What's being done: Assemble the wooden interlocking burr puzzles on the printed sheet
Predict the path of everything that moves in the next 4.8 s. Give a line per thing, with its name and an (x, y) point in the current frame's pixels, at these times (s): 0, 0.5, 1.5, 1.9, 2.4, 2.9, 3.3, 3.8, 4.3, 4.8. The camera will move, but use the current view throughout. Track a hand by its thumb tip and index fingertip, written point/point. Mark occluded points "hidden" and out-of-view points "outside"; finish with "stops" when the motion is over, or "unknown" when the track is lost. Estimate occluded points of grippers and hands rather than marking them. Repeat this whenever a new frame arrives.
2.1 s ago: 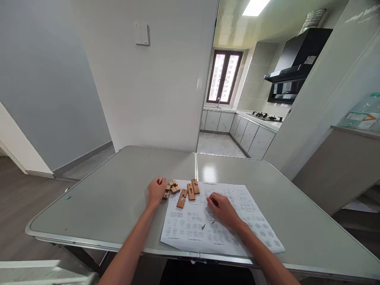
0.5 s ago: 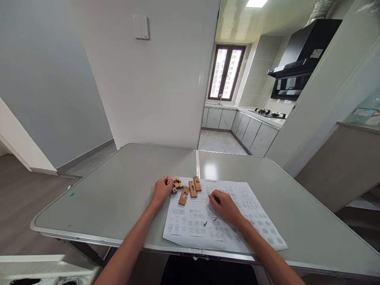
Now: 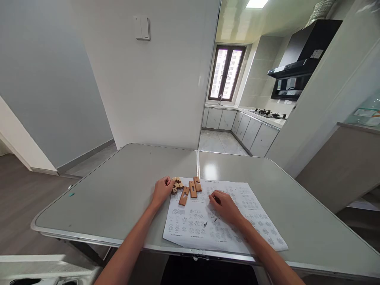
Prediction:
brown wooden slat with side notch: (184, 196) (184, 196) hidden hidden hidden (192, 207) (191, 201) stops
brown wooden slat with central slot: (193, 189) (193, 189) (194, 194) (195, 192) (197, 189) (200, 198) stops
brown wooden slat with side notch: (198, 184) (198, 184) (198, 185) (202, 187) (207, 192) (207, 196) (207, 196) (207, 197) (206, 198) (206, 194)
left hand: (172, 182)/(166, 186) (178, 184)/(176, 188) (198, 199)/(203, 186) (200, 202)/(206, 191) (202, 205)/(212, 200) (192, 195)/(199, 190) (196, 206)/(194, 193) (197, 213)/(197, 192) (202, 212)/(202, 189) (202, 213)/(202, 190)
right hand: (210, 196)/(214, 204) (210, 196)/(214, 204) (211, 196)/(214, 204) (211, 196)/(214, 204) (211, 196)/(212, 204) (209, 200)/(208, 193) (208, 205)/(207, 189) (207, 205)/(208, 189) (207, 208)/(205, 190) (211, 203)/(209, 192)

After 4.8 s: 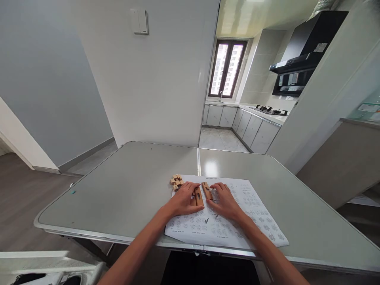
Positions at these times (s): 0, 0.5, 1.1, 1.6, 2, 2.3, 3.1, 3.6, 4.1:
brown wooden slat with central slot: (198, 196) (199, 194) (199, 190) (197, 186) (198, 185) (198, 185) (200, 184) (203, 190) (205, 195)
left hand: (203, 210)/(203, 187) (203, 206)/(202, 183) (203, 202)/(200, 179) (202, 197)/(197, 176) (202, 195)/(197, 175) (202, 195)/(198, 175) (202, 197)/(199, 175) (206, 207)/(204, 180) (208, 212)/(207, 183)
right hand: (211, 200)/(209, 189) (211, 195)/(212, 191) (215, 187)/(215, 185) (216, 187)/(213, 186) (217, 188)/(214, 187) (217, 188)/(215, 186) (217, 189)/(214, 187) (213, 194)/(212, 191) (211, 198)/(210, 194)

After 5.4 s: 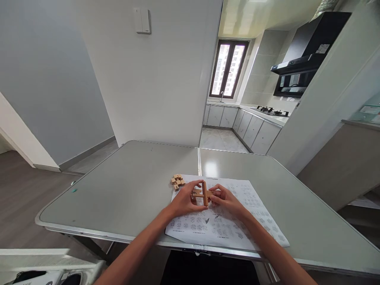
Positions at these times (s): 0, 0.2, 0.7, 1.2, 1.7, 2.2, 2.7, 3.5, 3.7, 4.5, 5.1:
brown wooden slat with side notch: (194, 199) (194, 199) (192, 197) (194, 187) (197, 188) (198, 189) (198, 188) (199, 188) (199, 187) (200, 189) (201, 192)
brown wooden slat with central slot: (205, 194) (207, 189) (210, 184) (207, 189) (204, 196) (205, 196) stops
brown wooden slat with side notch: (202, 194) (204, 188) (207, 183) (205, 190) (202, 194) stops
left hand: (207, 210)/(205, 181) (204, 211)/(202, 180) (199, 211)/(199, 186) (200, 198)/(194, 174) (203, 201)/(196, 174) (204, 203)/(198, 176) (204, 203)/(199, 176) (206, 201)/(201, 177) (206, 199)/(200, 175) (207, 201)/(203, 178) (209, 205)/(205, 181)
right hand: (212, 196)/(212, 193) (214, 192)/(214, 189) (216, 187)/(215, 184) (213, 190)/(213, 191) (209, 194)/(208, 195) (208, 196)/(209, 196) (209, 196)/(209, 196) (210, 194)/(211, 195) stops

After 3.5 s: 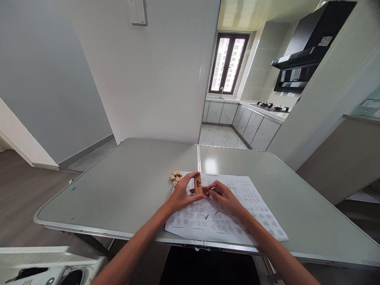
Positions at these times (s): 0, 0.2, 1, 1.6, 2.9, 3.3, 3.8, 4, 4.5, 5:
brown wooden slat with side notch: (198, 184) (198, 184) (199, 186) (201, 189) (203, 192) (202, 191) (217, 174) (228, 171) (242, 175) (243, 177)
brown wooden slat with central slot: (205, 192) (205, 191) (206, 191) (206, 192) (205, 192) (205, 191) (216, 174) (227, 171) (245, 176) (247, 179)
brown wooden slat with side notch: (202, 190) (202, 189) (202, 190) (202, 190) (203, 190) (203, 189) (215, 173) (227, 172) (242, 178) (243, 180)
left hand: (205, 197)/(200, 174) (205, 196)/(199, 172) (206, 197)/(202, 175) (208, 202)/(204, 178) (209, 205)/(205, 180) (208, 203)/(203, 180) (206, 195)/(201, 177) (206, 194)/(201, 177) (205, 193)/(202, 179) (190, 181)/(186, 171)
right hand: (209, 190)/(210, 191) (209, 190)/(211, 192) (210, 190)/(212, 192) (210, 192)/(212, 193) (209, 192)/(212, 194) (211, 189)/(214, 192) (224, 177)/(225, 180) (232, 176)/(231, 175) (238, 177)/(241, 179) (241, 175)/(243, 179)

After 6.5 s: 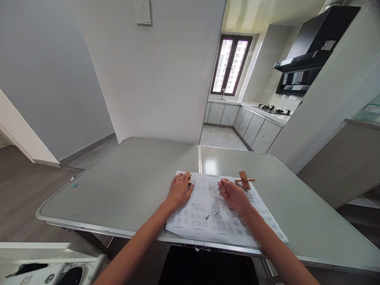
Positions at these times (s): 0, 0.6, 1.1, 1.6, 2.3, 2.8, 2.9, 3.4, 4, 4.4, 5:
pale notched wooden block: hidden hidden (191, 189) (197, 192) (194, 188) (193, 184) (193, 184) (195, 181) (200, 190) (203, 191) (203, 184)
pale notched wooden block: hidden (198, 188) (198, 188) (207, 191) (212, 188) (212, 186) (212, 185) (211, 187) (211, 195) (212, 197) (214, 186)
pale notched wooden block: hidden (195, 189) (194, 189) (202, 191) stops
left hand: (192, 185)/(193, 176) (202, 196)/(202, 181) (202, 196)/(194, 179) (204, 202)/(202, 183) (193, 192)/(195, 181) (192, 187)/(192, 186) (192, 186)/(192, 186) (194, 183)/(194, 182) (204, 193)/(205, 185) (205, 195)/(209, 190) (201, 187)/(200, 184)
right hand: (223, 181)/(224, 184) (215, 187)/(216, 189) (211, 194)/(209, 188) (209, 197)/(207, 183) (211, 194)/(211, 182) (212, 192)/(212, 179) (212, 192)/(212, 177) (215, 197)/(209, 181) (217, 206)/(204, 187) (217, 203)/(205, 189) (220, 182)/(215, 177)

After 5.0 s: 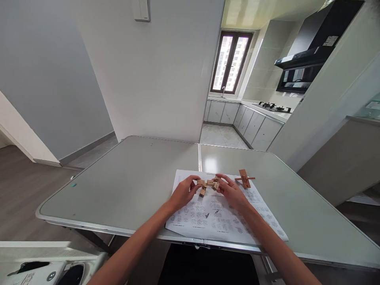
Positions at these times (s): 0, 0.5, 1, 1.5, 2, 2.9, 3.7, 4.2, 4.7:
pale notched wooden block: (203, 183) (205, 188) (206, 191) (207, 192) (207, 195) (206, 197) (197, 179) (198, 180) (196, 178)
pale notched wooden block: (214, 184) (213, 188) (210, 195) (210, 194) (213, 199) (213, 199) (202, 178) (204, 182) (200, 182)
left hand: (201, 185)/(200, 182) (203, 190)/(204, 185) (205, 192)/(209, 191) (206, 194)/(208, 192) (207, 191)/(211, 191) (208, 194)/(208, 194) (196, 175)/(195, 176) (198, 178)/(197, 178) (194, 176)/(195, 177)
right hand: (220, 180)/(215, 175) (220, 181)/(213, 180) (214, 188)/(209, 186) (213, 188)/(208, 186) (211, 189)/(208, 190) (211, 190)/(210, 191) (207, 195)/(204, 184) (208, 193)/(206, 188) (210, 189)/(209, 186)

